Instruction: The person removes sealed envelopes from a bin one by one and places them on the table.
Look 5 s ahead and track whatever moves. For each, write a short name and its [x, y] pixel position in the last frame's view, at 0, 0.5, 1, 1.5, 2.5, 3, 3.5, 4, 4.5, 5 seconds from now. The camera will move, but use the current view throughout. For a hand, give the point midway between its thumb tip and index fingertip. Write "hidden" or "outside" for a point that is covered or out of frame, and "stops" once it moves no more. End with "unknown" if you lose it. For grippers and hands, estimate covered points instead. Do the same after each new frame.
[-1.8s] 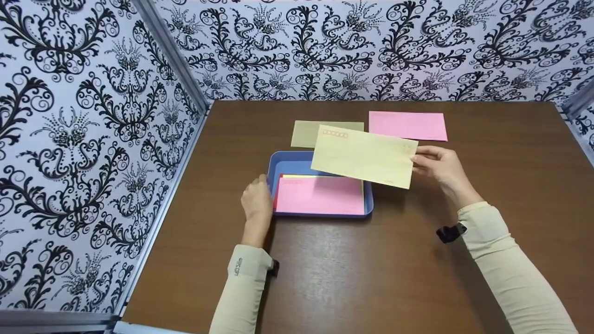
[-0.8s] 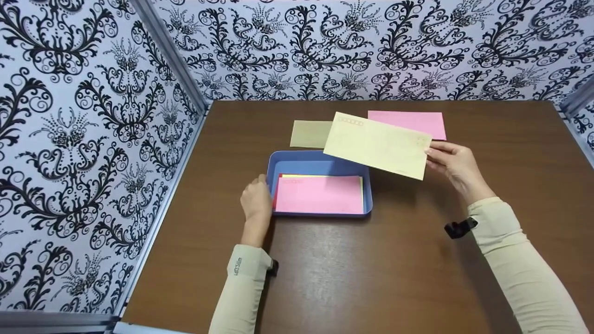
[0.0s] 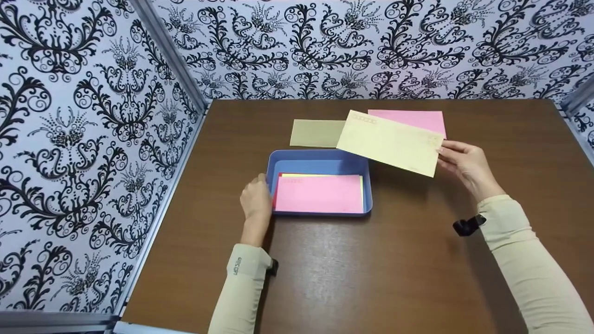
tan envelope: [391, 143] [400, 145] [408, 146] [416, 147] [417, 156] [414, 157] stops
right hand: [440, 149] [448, 153] [455, 155] [462, 157] [460, 156] [456, 153] stops

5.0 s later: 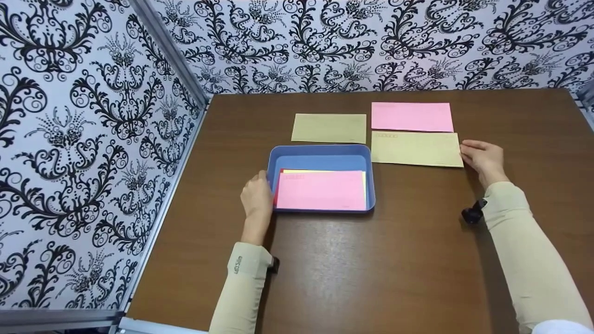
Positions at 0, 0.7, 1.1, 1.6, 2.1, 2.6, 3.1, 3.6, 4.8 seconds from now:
right hand: [460, 147] [462, 147] [462, 148] [461, 149] [456, 149] [451, 151] [444, 154] [437, 157] [425, 161]

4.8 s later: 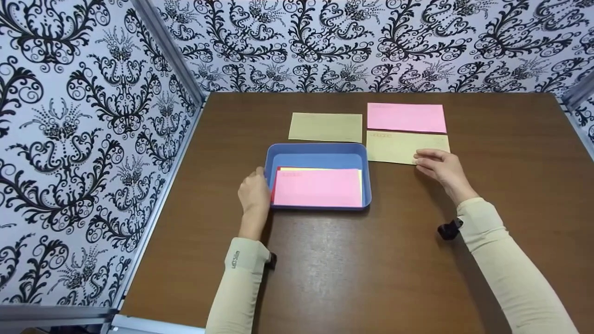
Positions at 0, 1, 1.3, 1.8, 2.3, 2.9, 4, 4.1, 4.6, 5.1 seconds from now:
right hand: [419, 159] [413, 161] [410, 161] [407, 163] [404, 164] [398, 164] [384, 164] [383, 164] [374, 162] [368, 163]

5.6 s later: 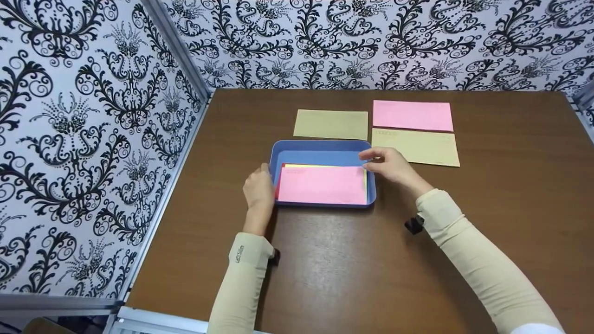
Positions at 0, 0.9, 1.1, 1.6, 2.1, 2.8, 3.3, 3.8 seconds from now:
right hand: [364, 163] [357, 171] [356, 174] [355, 177] [356, 169] stops

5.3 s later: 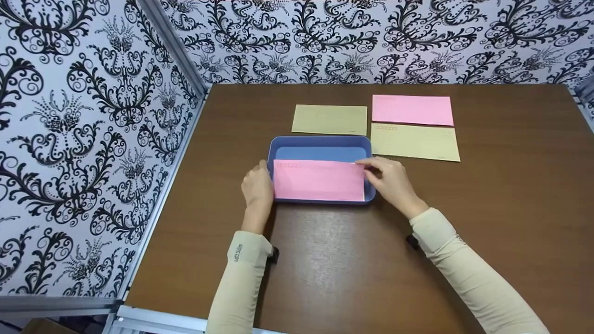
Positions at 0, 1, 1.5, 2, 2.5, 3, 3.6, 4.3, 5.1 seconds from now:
pink envelope: [318, 181] [319, 181] [319, 181] [323, 175] [328, 170] [333, 163] [341, 161] [355, 161] [377, 160]
right hand: [361, 168] [363, 177] [366, 175] [371, 172] [378, 168] [383, 164] [392, 162] [406, 162] [430, 158]

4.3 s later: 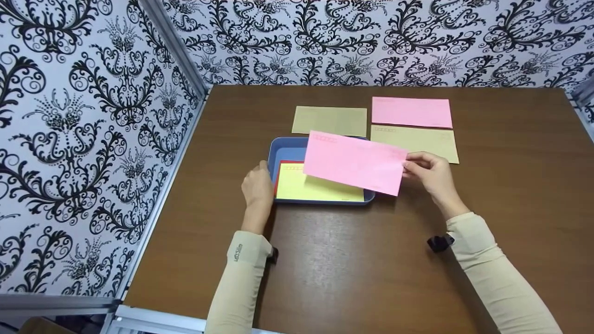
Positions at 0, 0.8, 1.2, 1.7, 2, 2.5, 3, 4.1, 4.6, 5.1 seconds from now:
pink envelope: [355, 162] [377, 161] [392, 159] [413, 162] [422, 164] [435, 165] [428, 172] [421, 180] stops
right hand: [405, 163] [429, 159] [445, 159] [466, 162] [476, 166] [489, 169] [478, 172] [467, 175] stops

